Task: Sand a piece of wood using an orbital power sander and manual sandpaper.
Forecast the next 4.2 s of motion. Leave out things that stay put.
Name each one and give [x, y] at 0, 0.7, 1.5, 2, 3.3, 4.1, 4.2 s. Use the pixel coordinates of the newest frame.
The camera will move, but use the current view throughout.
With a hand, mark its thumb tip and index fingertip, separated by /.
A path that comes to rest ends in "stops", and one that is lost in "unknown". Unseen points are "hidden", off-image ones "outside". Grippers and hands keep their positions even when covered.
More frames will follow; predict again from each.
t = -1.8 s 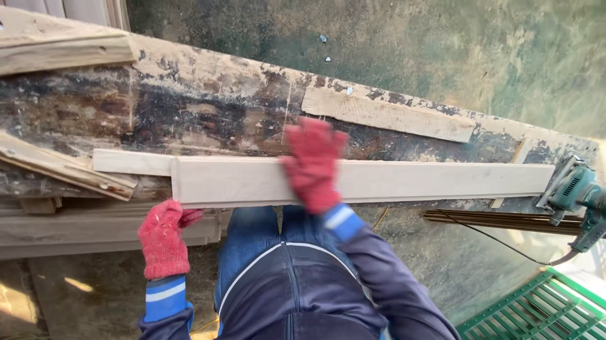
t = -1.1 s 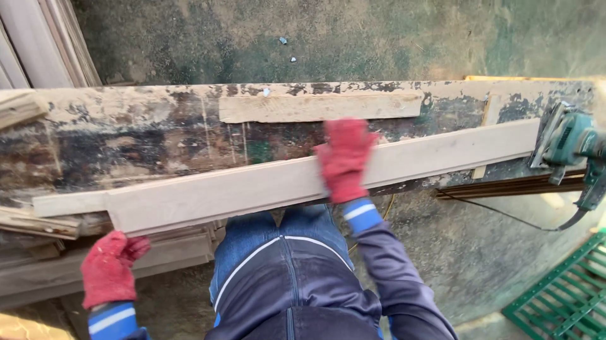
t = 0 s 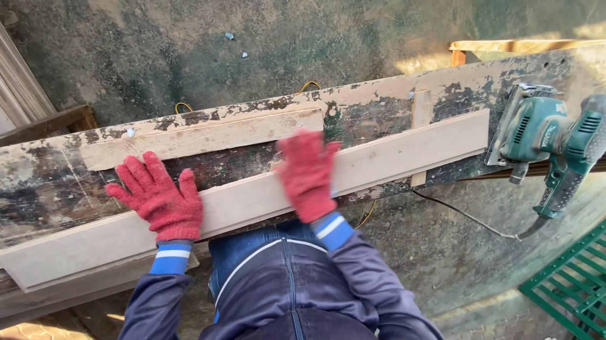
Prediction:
long pale grooved wooden plank: [270, 193] [266, 198] [262, 197] [266, 195] [206, 215] [190, 222] [188, 224]
left hand: [192, 171]/[149, 153] [190, 173]/[150, 154] [193, 173]/[151, 152] [187, 175]/[142, 154] [84, 211]/[36, 195] [79, 215]/[37, 198] [78, 214]/[36, 198]
right hand: [288, 159]/[302, 130] [365, 140]/[380, 114] [435, 118]/[463, 100] [335, 150]/[360, 119] [185, 185]/[182, 159] [284, 158]/[314, 143] [232, 173]/[247, 154]

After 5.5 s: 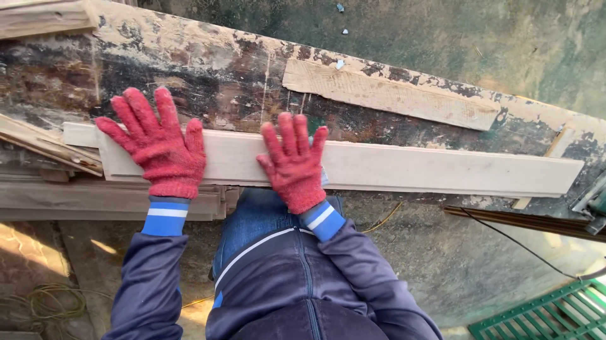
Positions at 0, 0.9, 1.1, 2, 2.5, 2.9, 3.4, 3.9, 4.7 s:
small grey-blue sandpaper piece: [323, 177] hidden hidden [298, 173] [296, 168] hidden hidden hidden hidden
long pale grooved wooden plank: [341, 165] [336, 162] [329, 163] [318, 163] [320, 164] [315, 163] [318, 165] [338, 163] [374, 167]
left hand: [202, 117]/[163, 87] [200, 115]/[164, 86] [201, 114]/[160, 85] [196, 115]/[158, 86] [195, 115]/[159, 86] [198, 114]/[163, 85] [196, 115]/[160, 85] [194, 114]/[159, 87] [347, 131]/[334, 104]
right hand: [264, 153]/[280, 122] [361, 143]/[389, 118] [354, 142]/[379, 119] [233, 164]/[231, 131] [229, 159]/[224, 127] [285, 162]/[288, 131] [369, 149]/[389, 124] [361, 168]/[377, 140] [487, 157]/[519, 133]

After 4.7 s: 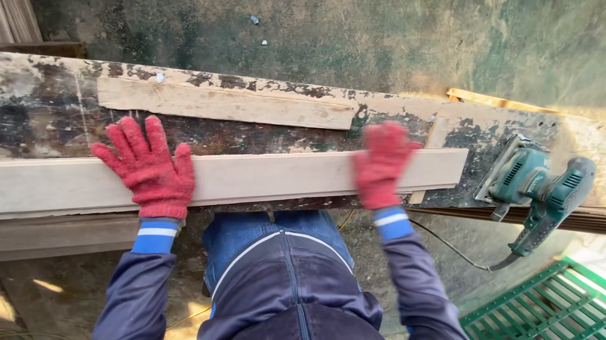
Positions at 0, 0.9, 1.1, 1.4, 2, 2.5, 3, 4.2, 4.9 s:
left hand: [190, 145]/[153, 119] [188, 146]/[161, 120] [185, 145]/[161, 120] [184, 145]/[161, 121] [184, 145]/[159, 121] [165, 149]/[135, 126] [176, 147]/[145, 122] stops
right hand: [349, 156]/[367, 128] [336, 157]/[355, 131] [360, 158]/[387, 133] [411, 149]/[442, 137] [455, 149]/[483, 145] [419, 145]/[451, 139] [441, 141]/[473, 134] [435, 131]/[466, 119] [409, 154]/[428, 133]

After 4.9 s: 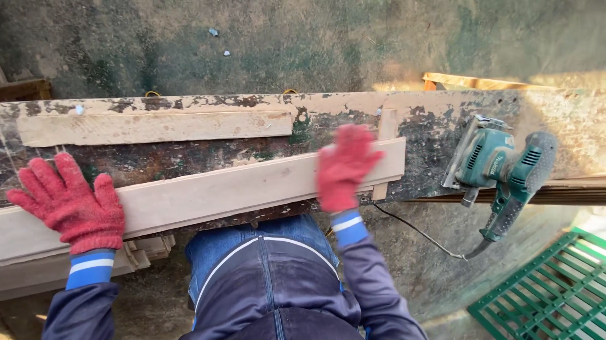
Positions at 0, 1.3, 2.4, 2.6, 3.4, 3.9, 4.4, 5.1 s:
small grey-blue sandpaper piece: hidden hidden [123, 232] [117, 229] [92, 218] [76, 211] hidden hidden
long pale grooved wooden plank: [170, 203] [165, 204] [97, 220] [86, 225] [66, 229] [58, 229] [64, 228] [108, 216]
left hand: [107, 174]/[64, 154] [111, 175]/[59, 157] outside outside outside outside outside outside
right hand: [353, 152]/[369, 127] [297, 144]/[316, 122] [71, 212]/[54, 185] [136, 197]/[135, 168] [74, 214]/[58, 188] [74, 212]/[63, 188] [96, 216]/[84, 193] [224, 176]/[234, 151]

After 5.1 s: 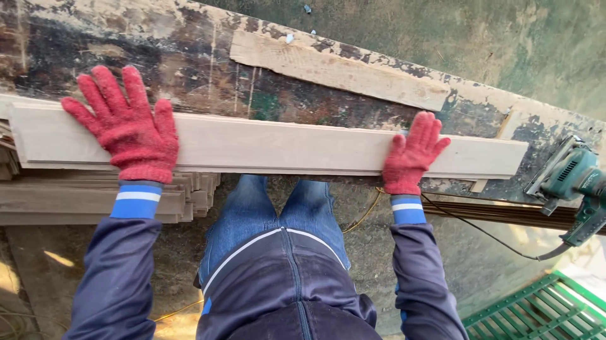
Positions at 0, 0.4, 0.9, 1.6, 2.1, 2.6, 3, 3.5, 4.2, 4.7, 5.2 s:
small grey-blue sandpaper piece: hidden hidden [423, 135] hidden hidden [521, 151] [517, 149] [512, 147] [399, 149] [440, 159] [473, 167]
long pale grooved wooden plank: [275, 147] [283, 144] [304, 144] [316, 151] [325, 152] [326, 153] [330, 152] [328, 151] [297, 147] [302, 146] [325, 149]
left hand: [170, 95]/[130, 64] [313, 112]/[300, 81] [318, 110]/[303, 79] [312, 112]/[302, 80] [308, 114]/[305, 83] [309, 114]/[308, 84] [314, 114]/[309, 82] [311, 114]/[309, 83] [311, 112]/[300, 78] [311, 113]/[298, 80] [319, 113]/[304, 82]
right hand: [391, 134]/[414, 112] [373, 139]/[396, 111] [401, 141]/[426, 111] [423, 146]/[453, 119] [482, 150]/[512, 128] [504, 153]/[535, 134] [499, 153]/[524, 129] [492, 157]/[520, 133] [337, 152]/[354, 116] [394, 149]/[417, 121] [484, 139]/[514, 126]

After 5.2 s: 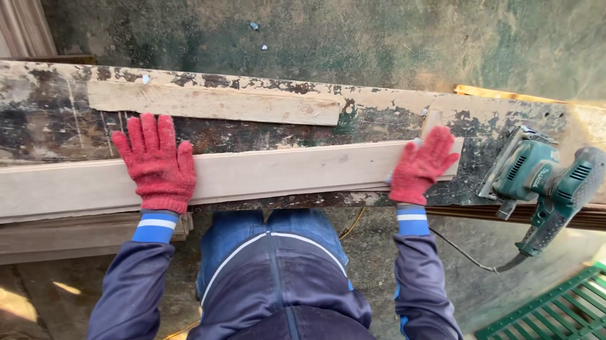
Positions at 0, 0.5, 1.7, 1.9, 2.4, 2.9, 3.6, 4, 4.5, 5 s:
small grey-blue sandpaper piece: [394, 174] [271, 176] [185, 152] [184, 154] [198, 150] [263, 146] [312, 145] [337, 129] [334, 143] [385, 141]
long pale grooved wooden plank: [208, 178] [191, 182] [145, 187] [144, 187] [143, 186] [151, 186] [165, 184] stops
left hand: [192, 144]/[168, 117] [153, 158]/[121, 133] [133, 168]/[102, 144] [131, 168]/[100, 143] [135, 166]/[98, 139] [223, 152]/[194, 133] [229, 149]/[198, 133] stops
right hand: [401, 142]/[431, 124] [259, 206]/[264, 159] [180, 157]/[182, 152] [181, 158]/[184, 153] [197, 156]/[195, 150] [261, 152]/[262, 147] [309, 145]/[308, 142] [334, 136]/[338, 128] [335, 147]/[339, 143] [382, 142]/[384, 142]

